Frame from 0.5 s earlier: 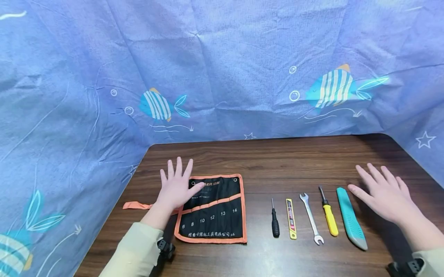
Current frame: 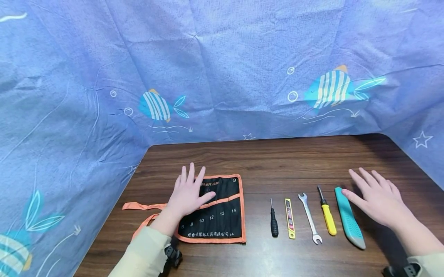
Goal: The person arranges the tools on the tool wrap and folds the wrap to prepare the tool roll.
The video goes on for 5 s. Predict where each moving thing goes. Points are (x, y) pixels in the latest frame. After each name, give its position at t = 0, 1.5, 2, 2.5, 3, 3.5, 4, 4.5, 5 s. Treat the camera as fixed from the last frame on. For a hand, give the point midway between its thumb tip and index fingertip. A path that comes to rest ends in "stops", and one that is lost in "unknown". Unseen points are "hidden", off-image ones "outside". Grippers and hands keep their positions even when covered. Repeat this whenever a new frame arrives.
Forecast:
black tool wrap with orange trim: (212, 209) (213, 207) (212, 206) (213, 206) (213, 205) (216, 204) (214, 202) stops
left hand: (208, 181) (221, 206) (221, 205) (218, 203) (214, 204) (214, 205) (211, 198) (212, 204) unknown
right hand: (349, 180) (351, 193) (350, 196) (351, 198) (351, 198) (352, 200) (352, 200) (349, 202) (349, 202)

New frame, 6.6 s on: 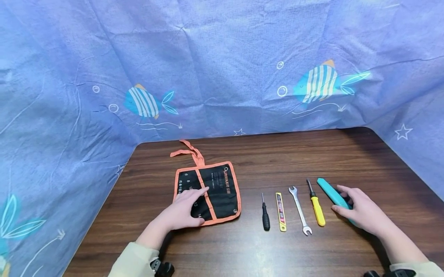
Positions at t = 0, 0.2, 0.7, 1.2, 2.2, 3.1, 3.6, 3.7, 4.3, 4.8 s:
teal utility knife: (339, 202) (338, 200) (331, 192) (315, 185) (278, 188) (245, 207) (235, 214) stops
left hand: (206, 204) (207, 206) (208, 213) (210, 216) (211, 218) stops
right hand: (337, 197) (338, 199) (332, 193) (318, 187) (279, 191) (246, 209) (236, 217) (235, 218) (240, 218) (252, 216)

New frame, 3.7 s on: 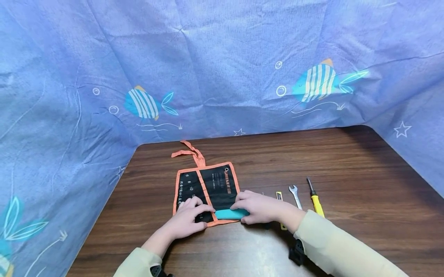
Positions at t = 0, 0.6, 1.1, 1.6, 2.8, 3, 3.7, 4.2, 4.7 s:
teal utility knife: (236, 214) (237, 213) (238, 213) (232, 212) (224, 215) (224, 215) (221, 215) stops
right hand: (236, 217) (240, 217) (253, 215) (244, 213) (239, 214) (240, 213) (231, 215) (225, 216) (226, 216)

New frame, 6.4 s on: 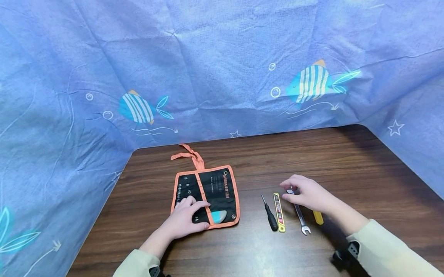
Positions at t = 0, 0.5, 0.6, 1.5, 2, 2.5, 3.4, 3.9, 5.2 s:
yellow-handled screwdriver: (318, 215) (316, 205) (317, 205) (318, 199) (315, 195) (301, 192) (270, 190) (251, 190) (221, 204)
right hand: (284, 193) (299, 197) (301, 198) (318, 202) (319, 198) (305, 195) (276, 193) (257, 194) (226, 207)

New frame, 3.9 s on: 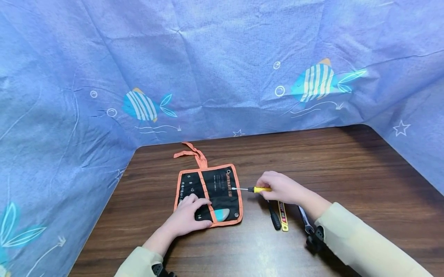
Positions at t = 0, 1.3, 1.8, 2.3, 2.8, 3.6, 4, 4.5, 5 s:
yellow-handled screwdriver: (257, 189) (227, 203) (227, 203) (222, 202) (221, 202) (221, 201) (220, 201) (218, 203) (216, 203)
right hand: (260, 193) (229, 205) (243, 203) (237, 204) (236, 203) (236, 199) (234, 199) (231, 202) (227, 203)

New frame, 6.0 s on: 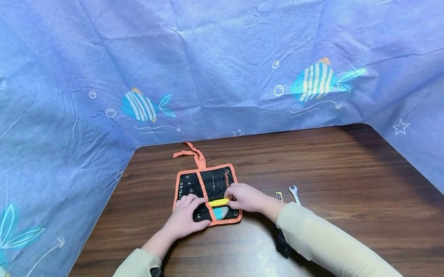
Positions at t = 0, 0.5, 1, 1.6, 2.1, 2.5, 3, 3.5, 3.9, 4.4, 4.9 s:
right hand: (227, 204) (222, 205) (216, 206) unknown

